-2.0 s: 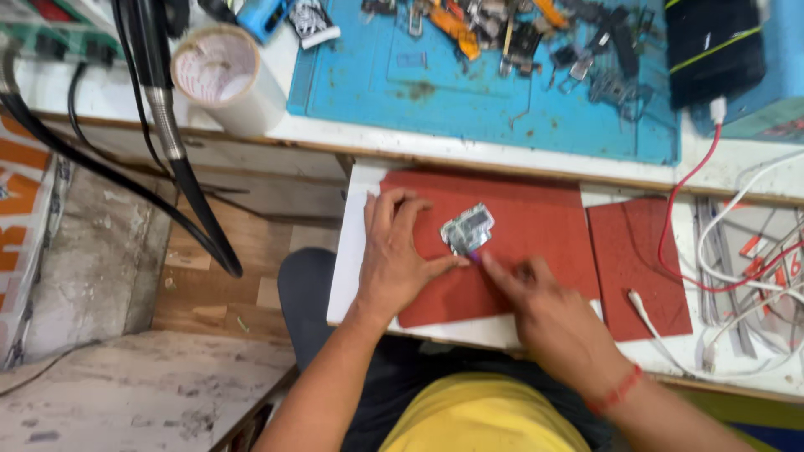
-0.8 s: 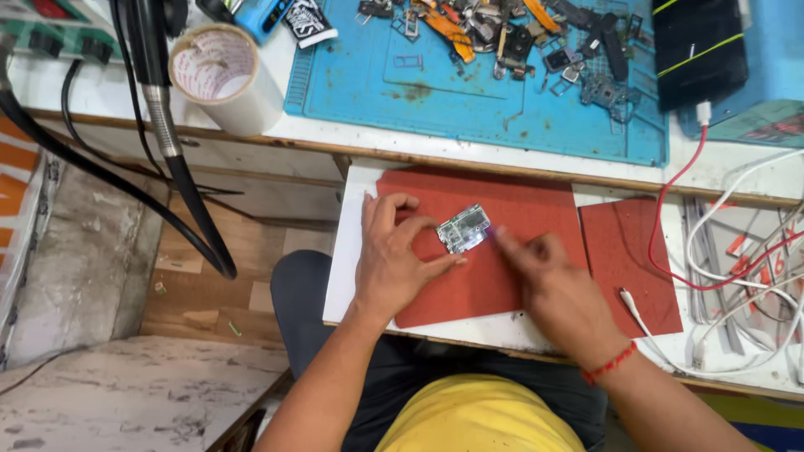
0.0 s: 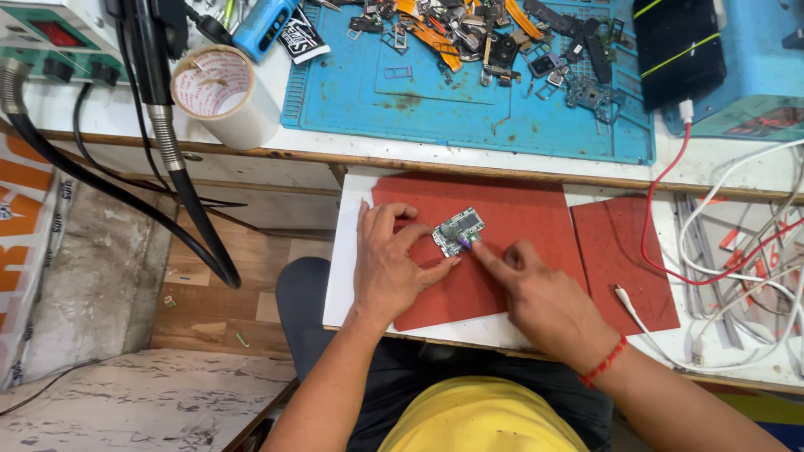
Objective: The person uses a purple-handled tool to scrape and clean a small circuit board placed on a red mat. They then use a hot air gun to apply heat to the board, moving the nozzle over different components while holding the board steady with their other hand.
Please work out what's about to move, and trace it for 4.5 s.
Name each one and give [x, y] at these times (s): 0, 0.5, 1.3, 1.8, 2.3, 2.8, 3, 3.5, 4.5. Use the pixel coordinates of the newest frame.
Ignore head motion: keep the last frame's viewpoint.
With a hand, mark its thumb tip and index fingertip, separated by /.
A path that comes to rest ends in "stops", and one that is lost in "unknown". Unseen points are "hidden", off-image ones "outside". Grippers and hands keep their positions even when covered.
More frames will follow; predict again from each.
purple and teal toothbrush: [467, 245] [488, 251] [479, 239] [452, 235] [475, 241] [466, 249] [480, 227] [476, 243] [463, 246]
right hand: [514, 285]/[475, 245] [532, 295]/[496, 245] [530, 272]/[486, 230] [499, 283]/[469, 238] [520, 292]/[487, 238] [512, 292]/[477, 247] [509, 271]/[489, 229] [521, 285]/[485, 241] [517, 288]/[475, 244]

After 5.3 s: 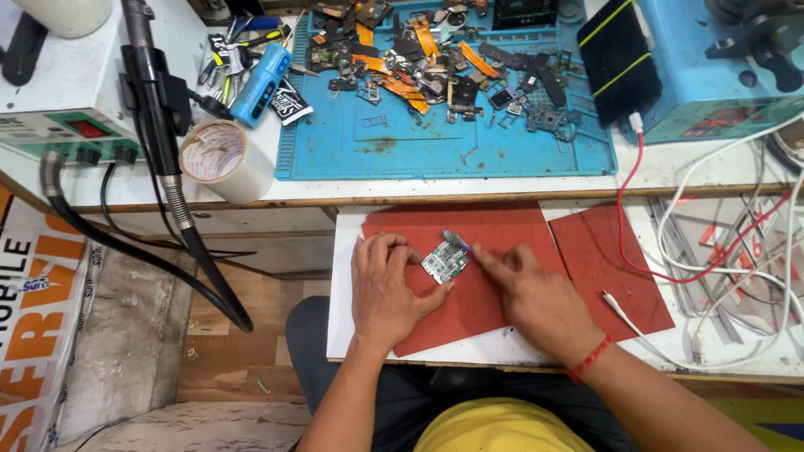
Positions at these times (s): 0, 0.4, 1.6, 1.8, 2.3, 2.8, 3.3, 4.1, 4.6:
purple and teal toothbrush: [465, 247] [464, 262] [467, 271] [459, 268] [461, 251] [452, 248] [537, 242] [543, 217] [568, 264]
black hot air gun with hose: [152, 109] [152, 109] [152, 109] [152, 109] [152, 109] [152, 109] [152, 109] [314, 227] [439, 277]
left hand: [445, 284]/[415, 263] [448, 286]/[418, 265] [448, 291]/[416, 252] [447, 288]/[415, 251] [445, 288]/[417, 267] [446, 291]/[417, 269] [401, 260]/[368, 245] [313, 249]/[283, 241] [407, 303]/[413, 309]
right hand: [510, 286]/[476, 242] [511, 295]/[471, 254] [522, 308]/[481, 262] [507, 300]/[467, 264] [510, 287]/[476, 246] [505, 289]/[470, 245] [555, 256]/[554, 230] [528, 256]/[556, 214] [443, 275]/[457, 237]

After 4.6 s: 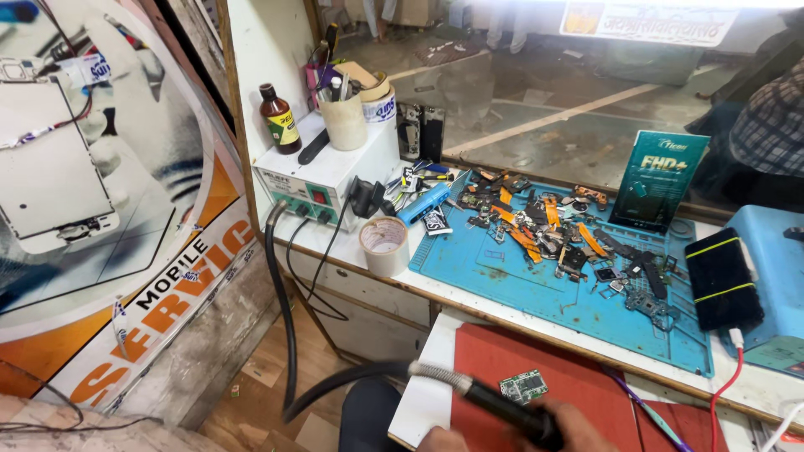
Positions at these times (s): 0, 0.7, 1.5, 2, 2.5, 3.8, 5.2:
small green circuit board: [523, 387] [527, 403] [522, 414] stops
black hot air gun with hose: [513, 412] [445, 387] [424, 405] [427, 411] [429, 414] [426, 406] [426, 406]
left hand: [483, 417]/[483, 428] [458, 368]/[473, 376] [452, 386]/[462, 386] [455, 391]/[463, 392] [457, 392]/[463, 390] [464, 395]/[465, 385] [465, 394]/[466, 385]
right hand: [514, 415]/[537, 385] [549, 415]/[548, 378] [547, 428]/[535, 388] [547, 426]/[539, 391] stops

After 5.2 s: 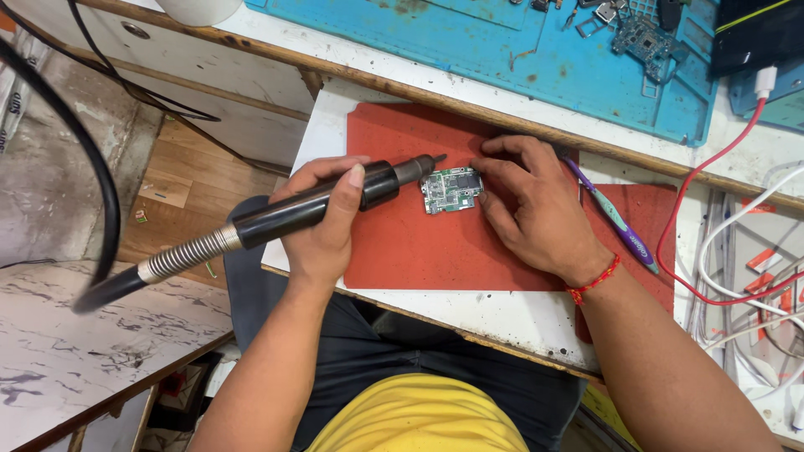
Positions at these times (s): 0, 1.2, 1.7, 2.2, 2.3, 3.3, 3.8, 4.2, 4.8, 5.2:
black hot air gun with hose: [318, 206] [327, 212] [340, 224] [307, 219] [305, 210] [325, 218] [322, 206] [340, 219] [331, 217] [325, 199]
left hand: [367, 182]/[372, 171] [375, 191]/[380, 178] [381, 198]/[382, 187] [350, 189]/[353, 185] [348, 190]/[352, 186] [366, 189]/[374, 183] [374, 181]/[377, 175] [376, 186]/[378, 175] [371, 190]/[371, 176] [371, 177]/[371, 166]
right hand: [485, 199]/[476, 163] [480, 196]/[475, 162] [487, 208]/[486, 170] [499, 404]/[501, 361] [502, 407]/[500, 361] [483, 203]/[476, 159] [484, 196]/[480, 162] stops

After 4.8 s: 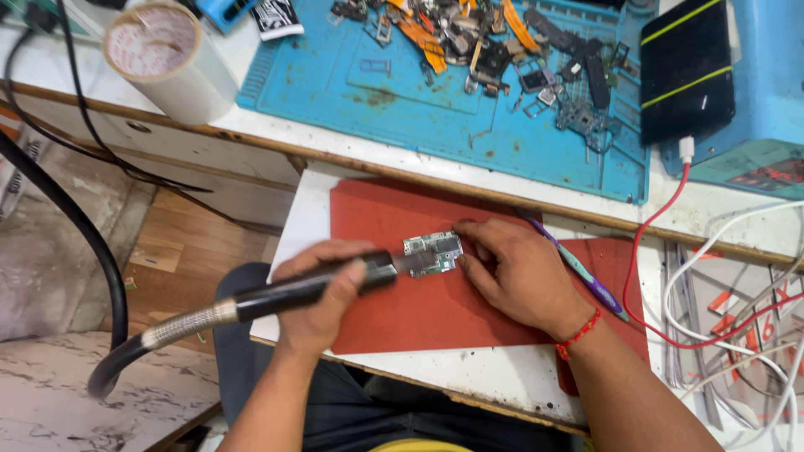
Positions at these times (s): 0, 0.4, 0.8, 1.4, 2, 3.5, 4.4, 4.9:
black hot air gun with hose: [317, 288] [311, 271] [316, 278] [325, 289] [310, 273] [324, 285] [320, 282] [325, 289]

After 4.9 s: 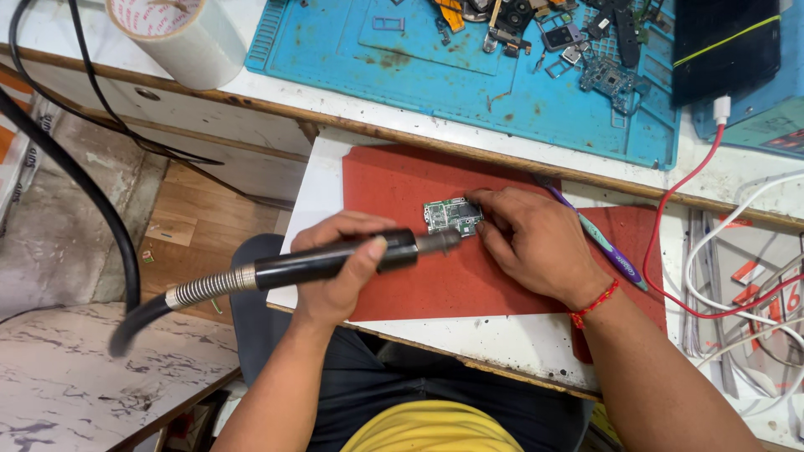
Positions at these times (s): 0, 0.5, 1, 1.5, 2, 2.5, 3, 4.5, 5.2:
black hot air gun with hose: [337, 261] [333, 262] [336, 254] [317, 244] [320, 246] [320, 249] [325, 257] [302, 274] [299, 273]
left hand: [374, 233]/[378, 223] [373, 233]/[376, 222] [377, 230]/[379, 220] [364, 222]/[367, 212] [364, 222]/[366, 213] [362, 223]/[363, 213] [365, 230]/[368, 222] [346, 248]/[347, 237] [342, 247]/[344, 237]
right hand: [484, 226]/[473, 198] [475, 239]/[467, 206] [473, 239]/[465, 207] [473, 239]/[462, 204] [470, 236]/[463, 202] [470, 237]/[463, 203] [472, 236]/[464, 202] [462, 251]/[451, 206] [461, 247]/[454, 204]

